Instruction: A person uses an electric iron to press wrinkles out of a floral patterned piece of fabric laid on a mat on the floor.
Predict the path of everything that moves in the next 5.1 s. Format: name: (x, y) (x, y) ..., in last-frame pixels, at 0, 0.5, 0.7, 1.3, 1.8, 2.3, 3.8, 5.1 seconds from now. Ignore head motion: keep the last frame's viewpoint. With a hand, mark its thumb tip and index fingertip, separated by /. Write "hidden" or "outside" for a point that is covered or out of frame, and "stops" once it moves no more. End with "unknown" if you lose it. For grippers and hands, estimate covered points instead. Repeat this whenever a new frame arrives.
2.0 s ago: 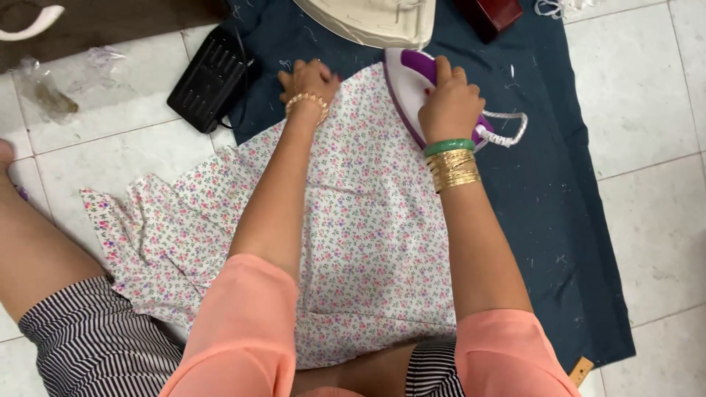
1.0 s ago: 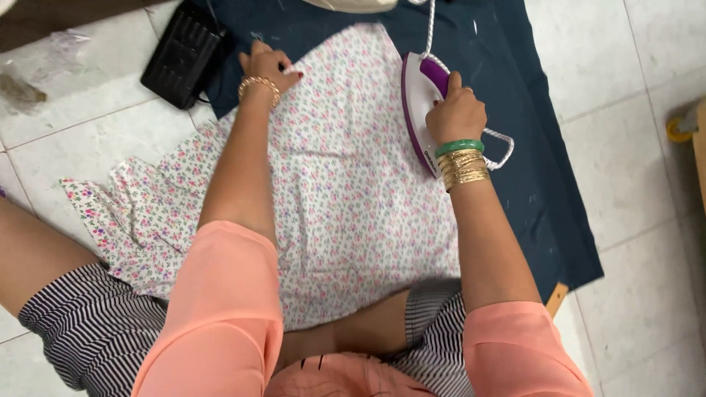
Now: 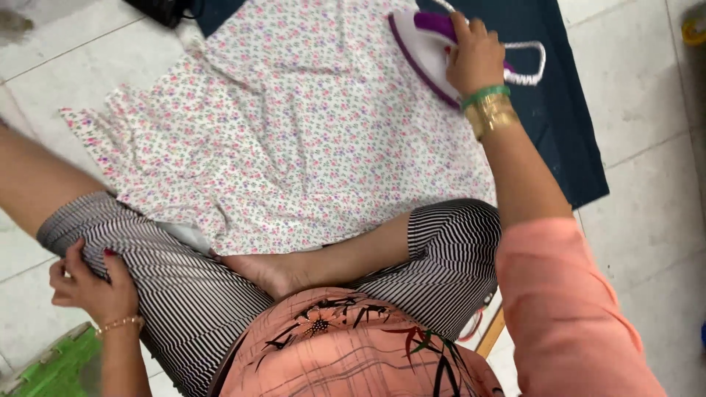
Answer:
purple and white electric iron: (441, 57) (366, 124) (346, 155) (416, 55) (404, 49) (408, 42) (283, 11) outside
white floral fabric: (292, 127) (292, 127) (292, 127) (309, 135) (297, 141) (289, 141) (289, 143) (280, 121)
left hand: (110, 255)/(84, 242) (105, 259)/(79, 246) (100, 261)/(73, 246) (145, 126)/(107, 105) (101, 173)/(63, 148) (177, 125)/(152, 100) (169, 143)/(152, 118) (156, 135)/(135, 108)
right hand: (462, 49)/(456, 11) (359, 126)/(363, 97) (347, 157)/(336, 129) (415, 48)/(415, 12) (403, 44)/(404, 6) (400, 37)/(407, 1) (276, 0)/outside outside

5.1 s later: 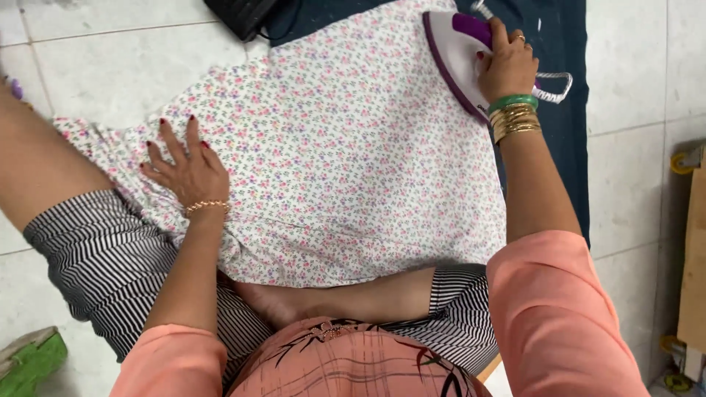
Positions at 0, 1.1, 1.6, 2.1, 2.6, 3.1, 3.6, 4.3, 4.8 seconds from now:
purple and white electric iron: (469, 61) (533, 94) (442, 28) (490, 29) (509, 59) (527, 75) (520, 61) (435, 101) (401, 42)
white floral fabric: (320, 160) (330, 162) (323, 165) (324, 159) (324, 164) (354, 170) (364, 174) (342, 169) (332, 174)
left hand: (205, 147)/(194, 120) (207, 97)/(196, 88) (212, 94)/(201, 87) (209, 92)/(199, 87) (208, 101)/(200, 91) (200, 132)/(192, 126) (199, 214)/(194, 197) (170, 205)/(166, 174) (168, 208)/(169, 183)
right hand: (489, 59)/(492, 23) (555, 99)/(567, 64) (465, 14)/outside (519, 21)/outside (535, 63)/(544, 16) (518, 226)/(535, 201) (544, 76)/(557, 39) (458, 96)/(463, 69) (422, 35)/(425, 0)

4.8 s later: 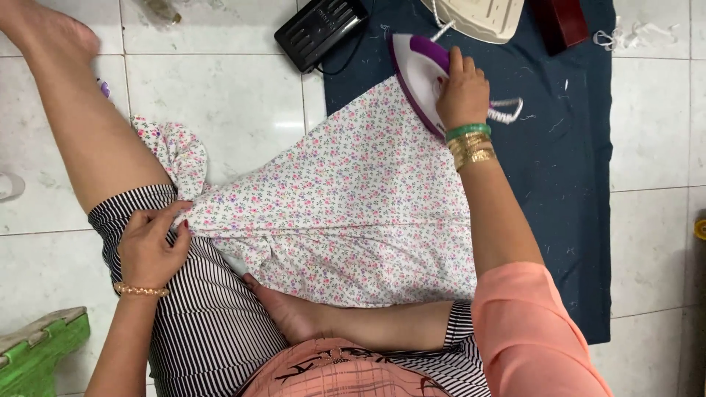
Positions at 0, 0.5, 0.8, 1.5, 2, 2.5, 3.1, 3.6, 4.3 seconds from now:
purple and white electric iron: (430, 83) (495, 180) (528, 200) (600, 187) (600, 187) (600, 187) (563, 159) (505, 158) (472, 87)
white floral fabric: (344, 207) (355, 192) (373, 202) (394, 218) (375, 156) (364, 147) (341, 159) stops
left hand: (180, 226)/(185, 202) (185, 218)/(192, 198) (196, 213)/(207, 197) (207, 231)/(226, 212) (136, 144)/(150, 106) (186, 145)/(202, 119) (320, 206)/(339, 193) (281, 216)/(310, 194) (196, 195)/(189, 179)
right hand: (451, 81)/(457, 48) (520, 193)/(530, 166) (555, 211)/(565, 187) (479, 139)/(483, 132) (489, 41)/(492, 33) (444, 26)/(448, 14) (582, 166)/(615, 143) (519, 167)/(543, 151) (496, 84)/(508, 63)

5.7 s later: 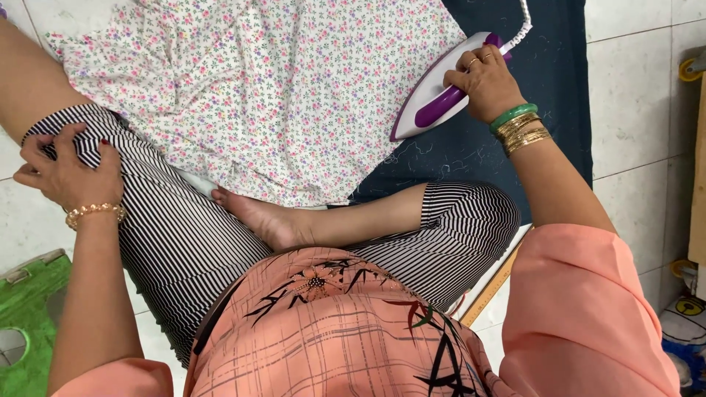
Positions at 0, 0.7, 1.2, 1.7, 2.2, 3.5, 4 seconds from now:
purple and white electric iron: (448, 90) (490, 53) (493, 45) (419, 67) outside (461, 34) outside
left hand: (98, 144)/(85, 132) (94, 146)/(81, 133) (96, 140)/(83, 130) (91, 141)/(76, 128) (91, 145)/(77, 130) (83, 151)/(72, 139) (84, 147)/(71, 134)
right hand: (470, 89)/(452, 83) (508, 52)/(498, 35) (516, 37)/(507, 20) (443, 67)/(440, 27) outside (491, 33)/outside outside

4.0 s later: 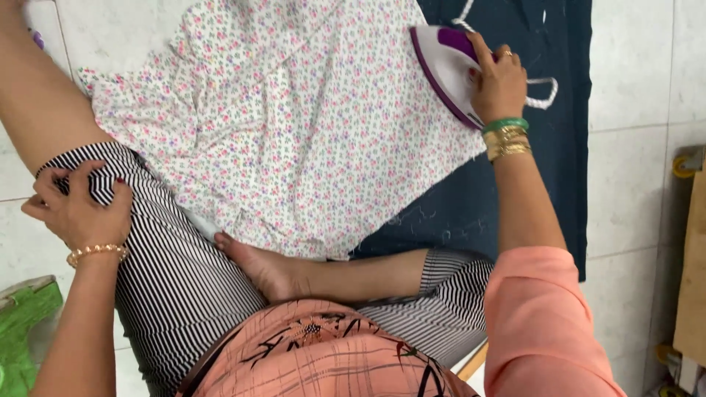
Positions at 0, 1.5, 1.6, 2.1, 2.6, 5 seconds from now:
purple and white electric iron: (457, 72) (413, 193) (399, 211) (410, 217) (457, 181) (558, 65)
white floral fabric: (292, 121) (292, 121) (292, 121) (292, 121) (292, 121) (298, 74)
left hand: (110, 182)/(100, 170) (115, 187)/(104, 177) (114, 187)/(102, 178) (111, 187)/(100, 179) (107, 186)/(95, 175) (275, 117)/(276, 119)
right hand: (483, 72)/(471, 32) (440, 186)/(409, 170) (422, 200)/(391, 191) (422, 205)/(406, 198) (471, 168)/(463, 163) unknown

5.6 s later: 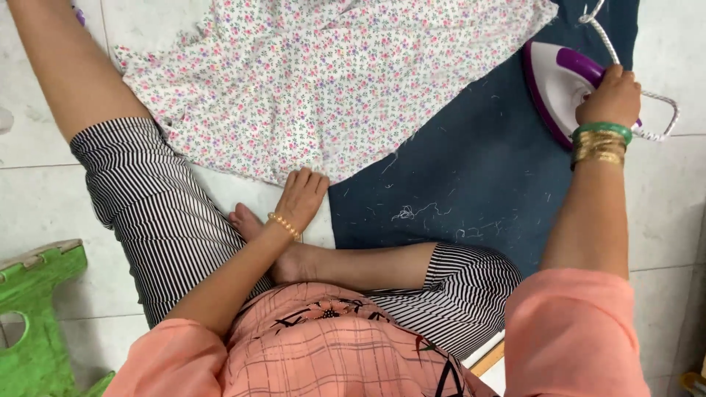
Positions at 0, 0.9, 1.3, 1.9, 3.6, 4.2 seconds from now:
purple and white electric iron: (568, 90) (433, 120) (411, 133) (411, 131) (450, 122) (408, 149)
white floral fabric: (320, 66) (303, 88) (298, 95) (294, 105) (303, 110) (300, 111)
left hand: (319, 188)/(324, 181) (302, 204)/(310, 187) (305, 216)/(293, 195) (299, 212)/(301, 207) (351, 223)/(356, 221) (305, 204)/(311, 189)
right hand: (598, 100)/(609, 79) (461, 108)/(452, 96) (436, 125)/(428, 114) (434, 116)/(431, 109) (462, 103)/(452, 94) (417, 140)/(415, 137)

